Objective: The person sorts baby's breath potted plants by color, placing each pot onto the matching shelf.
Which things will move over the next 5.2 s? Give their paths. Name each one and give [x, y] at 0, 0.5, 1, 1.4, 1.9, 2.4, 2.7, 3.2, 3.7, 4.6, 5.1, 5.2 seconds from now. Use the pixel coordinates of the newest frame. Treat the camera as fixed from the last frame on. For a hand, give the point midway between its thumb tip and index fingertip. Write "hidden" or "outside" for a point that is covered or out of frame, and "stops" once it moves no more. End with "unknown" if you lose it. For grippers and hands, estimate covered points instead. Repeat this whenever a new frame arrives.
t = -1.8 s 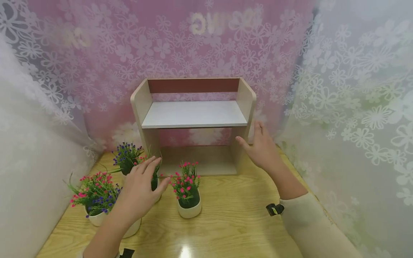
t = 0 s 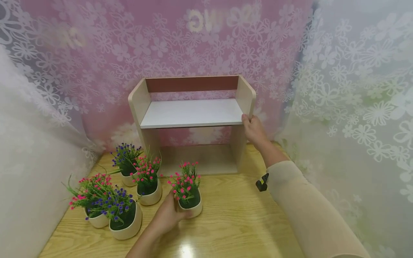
pink baby's breath in cream pot: [188, 197] [189, 197] [191, 195] [198, 189] [209, 182] [212, 175] [212, 173] [213, 168] [215, 163] [217, 158] stops
left hand: [189, 197] [193, 198] [196, 196] [202, 190] [212, 182] [216, 176] [216, 173] [214, 170] [216, 165] [220, 160] stops

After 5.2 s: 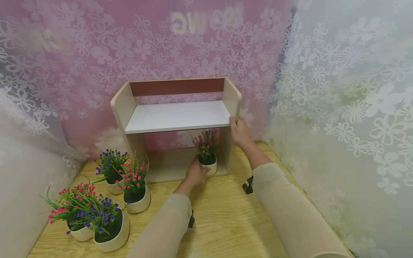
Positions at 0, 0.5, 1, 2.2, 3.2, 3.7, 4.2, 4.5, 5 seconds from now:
left hand: [209, 160] [209, 159] [206, 161] [182, 167] [88, 193] [75, 230] [100, 239] [108, 234] [115, 233]

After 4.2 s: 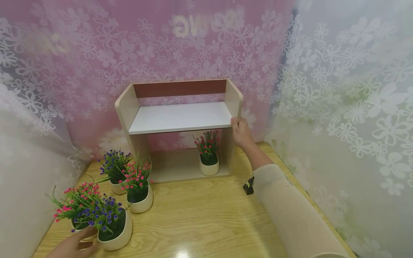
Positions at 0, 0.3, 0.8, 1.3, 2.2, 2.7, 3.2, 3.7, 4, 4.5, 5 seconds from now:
purple baby's breath in cream pot: [112, 224] [113, 224] [118, 223] [116, 223] [113, 199] [122, 180] [139, 163] [164, 146] [178, 138] [190, 118] [194, 113]
left hand: [104, 238] [111, 233] [118, 232] [120, 227] [113, 206] [121, 184] [138, 167] [164, 149] [178, 139] [191, 120] [195, 115]

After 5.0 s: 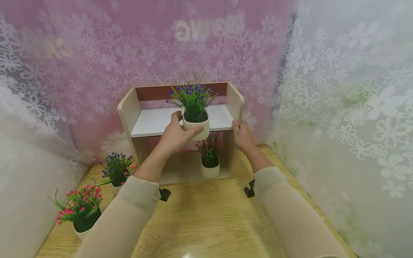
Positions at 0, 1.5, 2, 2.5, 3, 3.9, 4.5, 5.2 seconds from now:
purple baby's breath in cream pot: [196, 115] [205, 104] stops
left hand: [196, 118] [207, 107] [208, 109] [206, 108] [196, 109] [172, 126] [139, 147] [125, 179]

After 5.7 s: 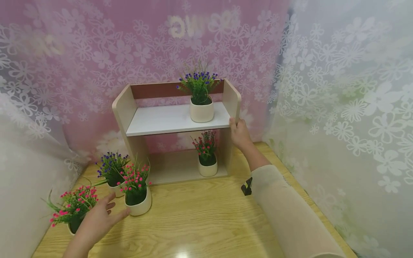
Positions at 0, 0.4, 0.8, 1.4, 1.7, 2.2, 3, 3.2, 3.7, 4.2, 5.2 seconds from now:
pink baby's breath in cream pot: [136, 194] [136, 194] [136, 195] [136, 195] [137, 195] [142, 196] [165, 187] [169, 185] [176, 178] [177, 173] [181, 165]
left hand: [129, 198] [135, 199] [139, 197] [142, 195] [141, 196] [143, 199] [167, 190] [172, 187] [179, 180] [179, 176] [184, 171]

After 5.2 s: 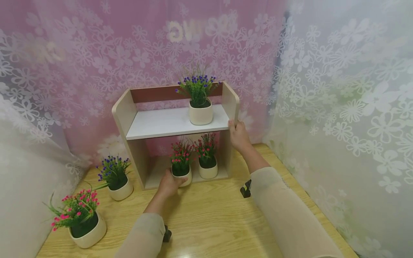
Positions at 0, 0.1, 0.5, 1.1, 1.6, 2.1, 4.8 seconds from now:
left hand: [184, 173] [185, 173] [186, 171] [186, 171] [179, 172] [163, 181] [86, 222]

